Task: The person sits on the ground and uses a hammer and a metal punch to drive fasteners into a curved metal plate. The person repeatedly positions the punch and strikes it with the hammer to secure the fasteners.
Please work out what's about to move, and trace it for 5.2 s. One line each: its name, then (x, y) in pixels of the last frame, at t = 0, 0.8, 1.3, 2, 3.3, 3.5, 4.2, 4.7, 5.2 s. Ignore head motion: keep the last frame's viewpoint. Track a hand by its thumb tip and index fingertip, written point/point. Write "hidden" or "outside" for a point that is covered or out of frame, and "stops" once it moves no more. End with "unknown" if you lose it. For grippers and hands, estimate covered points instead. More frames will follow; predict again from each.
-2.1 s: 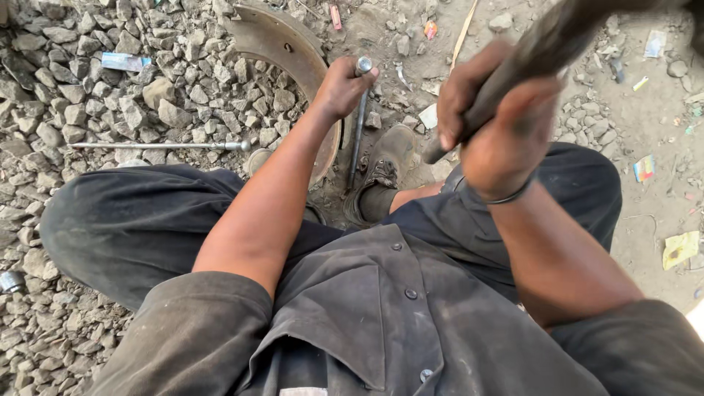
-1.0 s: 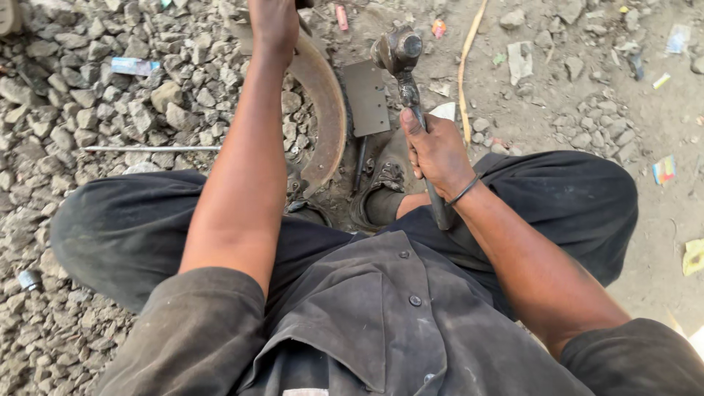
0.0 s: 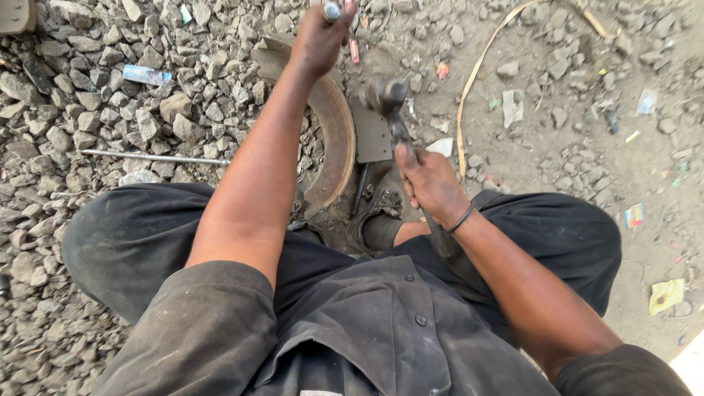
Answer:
ball-peen hammer: (403, 137) (407, 47) (379, 62) (394, 54) (393, 48) (439, 30) (456, 14) (383, 62) (390, 96)
metal punch: (331, 13) (337, 21) (351, 34) (328, 11) (328, 15) (328, 17) (328, 17) (329, 25) (334, 32)
left hand: (351, 6)/(348, 28) (359, 14)/(345, 37) (363, 33)/(349, 35) (354, 14)/(340, 36) (350, 22)/(339, 39) (349, 20)/(340, 40) (349, 18)/(339, 41) (350, 25)/(342, 38) (352, 31)/(339, 43)
right hand: (402, 145)/(404, 176) (413, 28)/(398, 76) (377, 48)/(386, 94) (390, 38)/(389, 87) (391, 36)/(395, 85) (476, 5)/(426, 46) outside/(426, 19) (387, 53)/(383, 94) (386, 79)/(391, 115)

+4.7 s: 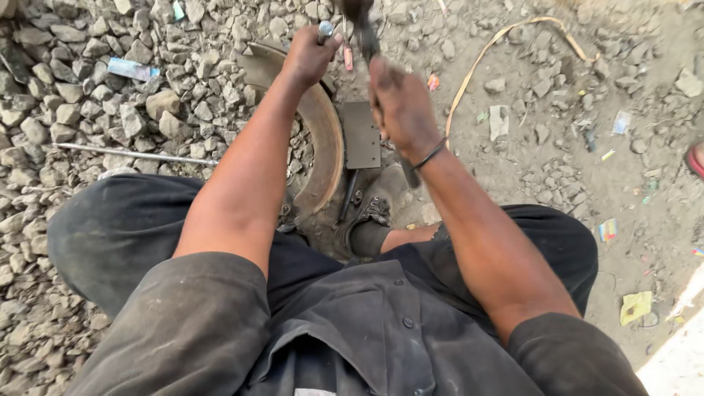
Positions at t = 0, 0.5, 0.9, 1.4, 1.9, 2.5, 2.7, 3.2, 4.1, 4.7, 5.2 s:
ball-peen hammer: (378, 72) (383, 104) (394, 59) (407, 55) (399, 58) (391, 64) (364, 99) (437, 77) (442, 46) (392, 75) (362, 119)
metal punch: (324, 31) (329, 38) (325, 40) (323, 46) (322, 50) (329, 67) (320, 56) (317, 54) (287, 51) (284, 43) (307, 74)
grey brake lining piece with holes: (267, 49) (267, 49) (267, 49) (267, 49) (267, 49) (267, 49) (267, 49) (267, 49) (267, 49) (267, 49) (251, 57)
left hand: (346, 32)/(336, 44) (347, 38)/(334, 49) (343, 41)/(333, 58) (344, 45)/(329, 56) (343, 49)/(327, 58) (344, 63)/(330, 64) (339, 57)/(330, 57) (331, 38)/(316, 24) (298, 26)/(295, 13) (298, 19)/(296, 11) (317, 62)/(306, 57)
right hand: (383, 63)/(377, 102) (379, 88)/(383, 123) (397, 74)/(381, 102) (408, 82)/(386, 106) (403, 83)/(383, 108) (397, 83)/(383, 114) (373, 102)/(367, 132) (421, 79)/(422, 80) outside (376, 91)/(377, 93) (357, 135)/(362, 133)

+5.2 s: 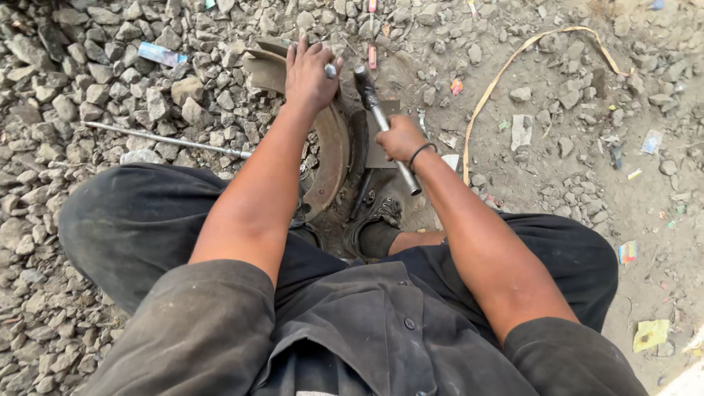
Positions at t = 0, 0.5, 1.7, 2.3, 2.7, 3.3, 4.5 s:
ball-peen hammer: (381, 119) (437, 115) (422, 115) stops
metal punch: (330, 70) (330, 68) (341, 80) (350, 76) (357, 73) (389, 92) (329, 100)
grey brake lining piece with holes: (277, 48) (281, 35) (325, 36) outside hidden hidden hidden
left hand: (341, 58)/(331, 53) (343, 70)/(338, 60) (341, 70)/(332, 68) outside (339, 17)/(349, 24) (372, 110)/(372, 102) (361, 129)/(364, 113)
right hand: (375, 135)/(379, 133) (437, 117)/(441, 123) (427, 112)/(439, 118) (430, 112)/(438, 120) (428, 107)/(439, 116) (427, 106)/(438, 114) (432, 108)/(442, 119)

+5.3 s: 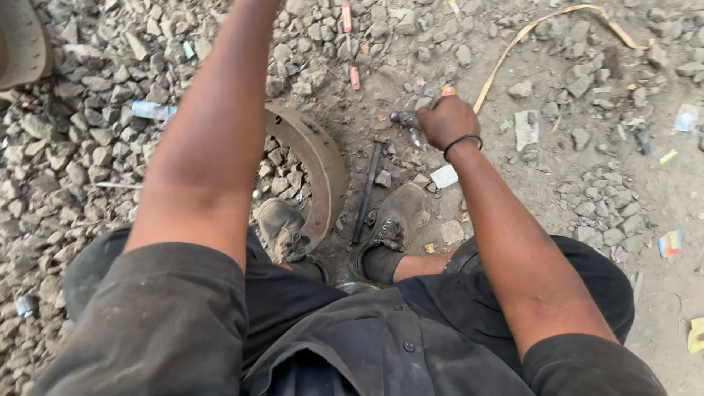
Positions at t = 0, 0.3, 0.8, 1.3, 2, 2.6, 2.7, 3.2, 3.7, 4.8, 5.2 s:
ball-peen hammer: (416, 118) (415, 118) (415, 120) (416, 119) (417, 120) (416, 148) (414, 150) (453, 89) (428, 107) (389, 147) (389, 167)
metal punch: (310, 97) (303, 87) (323, 68) (319, 61) (309, 109) (341, 82) (342, 82) (352, 76) (346, 75) (233, 54) (238, 75)
left hand: outside (306, 20)/(311, 33) (335, 80)/(348, 76) (327, 58)/(338, 61) (318, 71)/(324, 68) (343, 92)/(351, 92) (346, 91)/(351, 94) (350, 93)/(355, 101) (351, 88)/(350, 98) (256, 61)/(266, 55) (241, 62)/(250, 52)
right hand: (423, 111)/(431, 119) (423, 110)/(432, 117) (421, 117)/(435, 124) (422, 118)/(437, 124) (424, 121)/(437, 125) (408, 171)/(413, 170) (405, 173)/(409, 173) (441, 79)/(441, 102) (421, 111)/(421, 136) (381, 161)/(392, 176) (384, 185)/(398, 193)

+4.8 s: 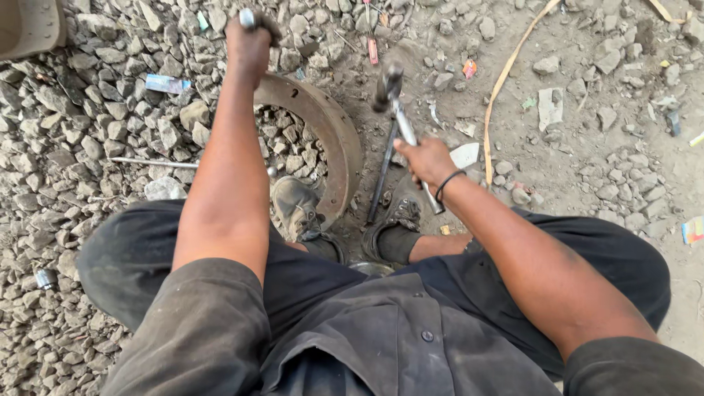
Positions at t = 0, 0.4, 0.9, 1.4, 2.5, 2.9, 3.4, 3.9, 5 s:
ball-peen hammer: (405, 126) (403, 148) (400, 155) (436, 99) (441, 102) (437, 104) (439, 102) (439, 100) (425, 106)
metal punch: (249, 24) (252, 45) (300, 54) (397, 108) (412, 144) stops
curved rusty metal brake shoe: (328, 121) (328, 121) (328, 121) (328, 121) (345, 96) (374, 41) (364, 53) (351, 58) (351, 58)
long steel bolt: (383, 171) (383, 171) (383, 171) (383, 171) (383, 171) (383, 171) (383, 171) (383, 171) (296, 117)
left hand: (270, 35)/(280, 28) (254, 36)/(264, 25) (311, 38)/(315, 35) (410, 87)/(407, 98) (339, 74)/(330, 94) (360, 34)/(344, 47) (365, 67)/(356, 48) (378, 136)/(380, 132) (309, 118)/(298, 137)
right hand: (396, 141)/(408, 157) (397, 166)/(411, 175) (394, 170)/(405, 175) (426, 122)/(433, 125) (446, 111)/(451, 111) (437, 110)/(444, 113) (443, 114)/(451, 113) (445, 115)/(453, 114) (413, 129)/(418, 133)

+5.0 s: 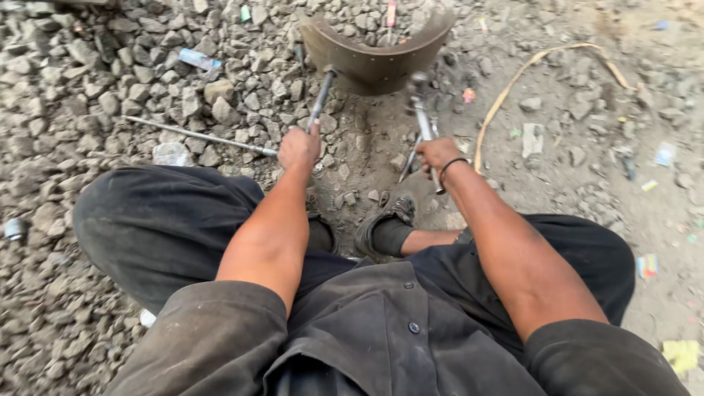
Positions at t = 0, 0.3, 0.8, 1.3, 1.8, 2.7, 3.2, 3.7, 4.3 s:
ball-peen hammer: (426, 126) (387, 88) (370, 112) (376, 128) (388, 83) (396, 67) (375, 117) (411, 153) (421, 124)
long steel bolt: (319, 105) (323, 95) (322, 112) (325, 100) (323, 101) (328, 100) (327, 125) (346, 131) (357, 167)
left hand: (319, 122)/(305, 139) (322, 113)/(313, 131) (323, 124)/(311, 136) (318, 120)/(313, 139) (319, 118)/(314, 135) (323, 117)/(316, 133) (326, 132)/(314, 145) (352, 147)/(342, 157) (363, 45)/(361, 69)
right hand: (413, 145)/(417, 150) (381, 121)/(389, 126) (365, 134)/(376, 144) (367, 147)/(375, 158) (378, 96)/(379, 112) (377, 88)/(391, 105) (370, 142)/(384, 146) (394, 153)/(396, 157) (445, 135)/(447, 133)

